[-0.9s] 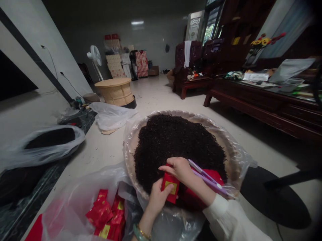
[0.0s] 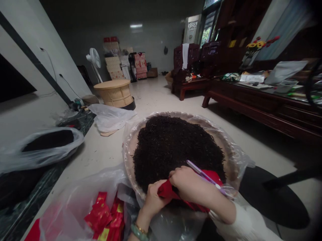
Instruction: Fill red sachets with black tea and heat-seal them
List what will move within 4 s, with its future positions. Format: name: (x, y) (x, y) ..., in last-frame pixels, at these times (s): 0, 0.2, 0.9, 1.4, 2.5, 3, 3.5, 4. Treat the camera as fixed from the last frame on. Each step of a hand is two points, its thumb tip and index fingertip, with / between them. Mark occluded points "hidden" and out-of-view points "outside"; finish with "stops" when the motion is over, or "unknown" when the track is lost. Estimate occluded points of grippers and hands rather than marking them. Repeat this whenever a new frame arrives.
red sachet with gold label: (166, 190) (164, 189) (162, 185) (166, 188) (167, 186) (169, 184) (171, 195) (168, 191)
left hand: (171, 195)/(171, 185) (171, 194)/(169, 186) (170, 190)/(166, 181) (171, 194)/(169, 184) (176, 200)/(168, 184) (176, 198)/(170, 180) (170, 178)/(174, 181) (177, 185)/(175, 179)
right hand: (176, 188)/(172, 188) (174, 185)/(172, 186) (172, 162)/(170, 158) (173, 183)/(171, 186) (164, 181)/(170, 186) (158, 172)/(166, 168) (159, 171)/(170, 177) (174, 167)/(178, 164)

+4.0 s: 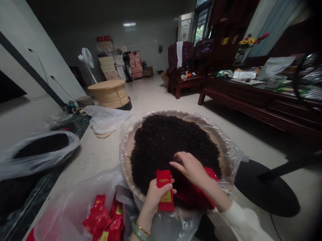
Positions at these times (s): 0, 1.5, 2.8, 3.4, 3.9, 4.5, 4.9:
red sachet with gold label: (165, 191) (172, 197) (172, 201) (171, 198) (162, 200) (163, 205) (166, 204)
purple heat-sealing iron: hidden (181, 179) (182, 181) (206, 176) (204, 175) (207, 161) (207, 161)
left hand: (174, 184)/(171, 178) (170, 179)/(170, 175) (180, 193)/(175, 181) (180, 191)/(175, 183) (159, 178)/(161, 183) (157, 180)/(160, 190) (163, 218)/(172, 192)
right hand: (171, 166)/(175, 163) (172, 183)/(174, 183) (174, 184)/(175, 184) (178, 179)/(178, 176) (202, 177)/(204, 168) (189, 167)/(189, 161) (174, 182)/(174, 189)

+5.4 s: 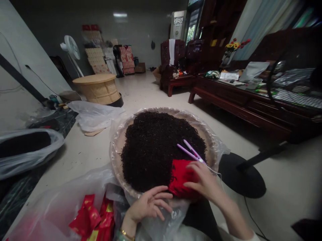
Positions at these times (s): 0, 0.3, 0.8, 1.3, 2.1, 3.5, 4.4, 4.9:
red sachet with gold label: hidden hidden hidden (200, 177) (161, 188) (153, 178) (134, 172) (136, 171)
left hand: (157, 217)/(167, 188) (161, 181)/(163, 172) (162, 176)/(163, 170) (164, 178)/(163, 170) (162, 176)/(165, 177) (151, 183)/(154, 168) (138, 172)/(129, 164) (138, 172)/(133, 162)
right hand: (181, 182)/(181, 173) (194, 186)/(192, 180) (194, 187)/(194, 183) (204, 179)/(201, 181) (165, 175)/(160, 169) (152, 172)/(144, 181) (139, 177)/(136, 158) (146, 172)/(144, 168)

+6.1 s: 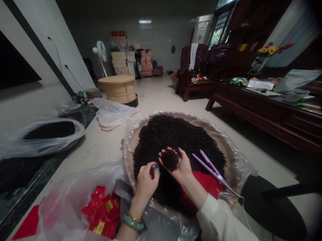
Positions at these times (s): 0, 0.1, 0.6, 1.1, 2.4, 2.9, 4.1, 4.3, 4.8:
red sachet with gold label: (155, 172) (155, 171) (152, 171) hidden hidden hidden (165, 177) stops
handful of black tea leaves: (171, 160) (167, 161) (161, 163) (158, 163) (150, 173) hidden hidden hidden hidden
left hand: (153, 171)/(156, 164) (154, 171)/(156, 163) (152, 170)/(153, 161) (151, 169)/(151, 158) (148, 172)/(147, 161) (144, 170)/(151, 162) (169, 192)/(168, 178) (169, 193)/(166, 180) (167, 195)/(167, 178)
right hand: (176, 148)/(169, 149) (174, 148)/(166, 149) (168, 150)/(162, 154) (166, 152)/(158, 157) (153, 179)/(151, 177) (151, 187)/(152, 184) (167, 168)/(172, 177) (172, 160)/(172, 169) (176, 175)/(166, 174)

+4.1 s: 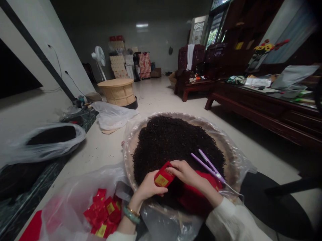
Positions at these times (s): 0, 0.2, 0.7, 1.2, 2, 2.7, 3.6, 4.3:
red sachet with gold label: (164, 177) (166, 176) (165, 177) (167, 179) (164, 180) (166, 180) (172, 192) (168, 183)
purple heat-sealing iron: (210, 167) (210, 167) (210, 167) (210, 167) (210, 167) (210, 167) (210, 167) (206, 160)
left hand: (168, 192)/(167, 178) (169, 193)/(166, 180) (167, 195)/(166, 178) (169, 191)/(169, 176) (169, 187)/(168, 176) (171, 183)/(168, 173) (181, 186)/(177, 180) (178, 181)/(173, 177)
right hand: (166, 168)/(171, 176) (170, 160)/(171, 169) (174, 175)/(165, 174) (172, 177)/(166, 176) (172, 155)/(174, 153) (167, 176)/(171, 176) (161, 170)/(169, 174) (203, 162)/(204, 159)

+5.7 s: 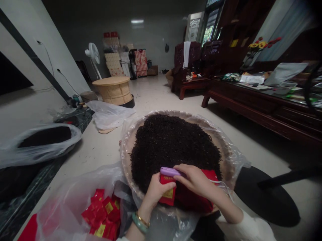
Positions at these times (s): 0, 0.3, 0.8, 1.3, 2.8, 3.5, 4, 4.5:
red sachet with gold label: (168, 189) (168, 190) (168, 193) (169, 193) (168, 192) (168, 182) (110, 212) (110, 212)
purple heat-sealing iron: (179, 174) (178, 174) (178, 174) (178, 174) (196, 163) (201, 165) stops
left hand: (177, 184)/(173, 176) (178, 185)/(173, 178) (166, 169)/(170, 169) (167, 169)/(170, 170) (162, 169)/(173, 177) (153, 166)/(163, 168) (169, 173)/(169, 173) (176, 176)/(174, 175)
right hand: (174, 176)/(172, 173) (173, 176)/(171, 173) (173, 176)/(172, 177) (173, 176)/(172, 177) (186, 161)/(186, 156) (174, 169)/(177, 177) (193, 185)/(189, 181) (207, 190)/(198, 183)

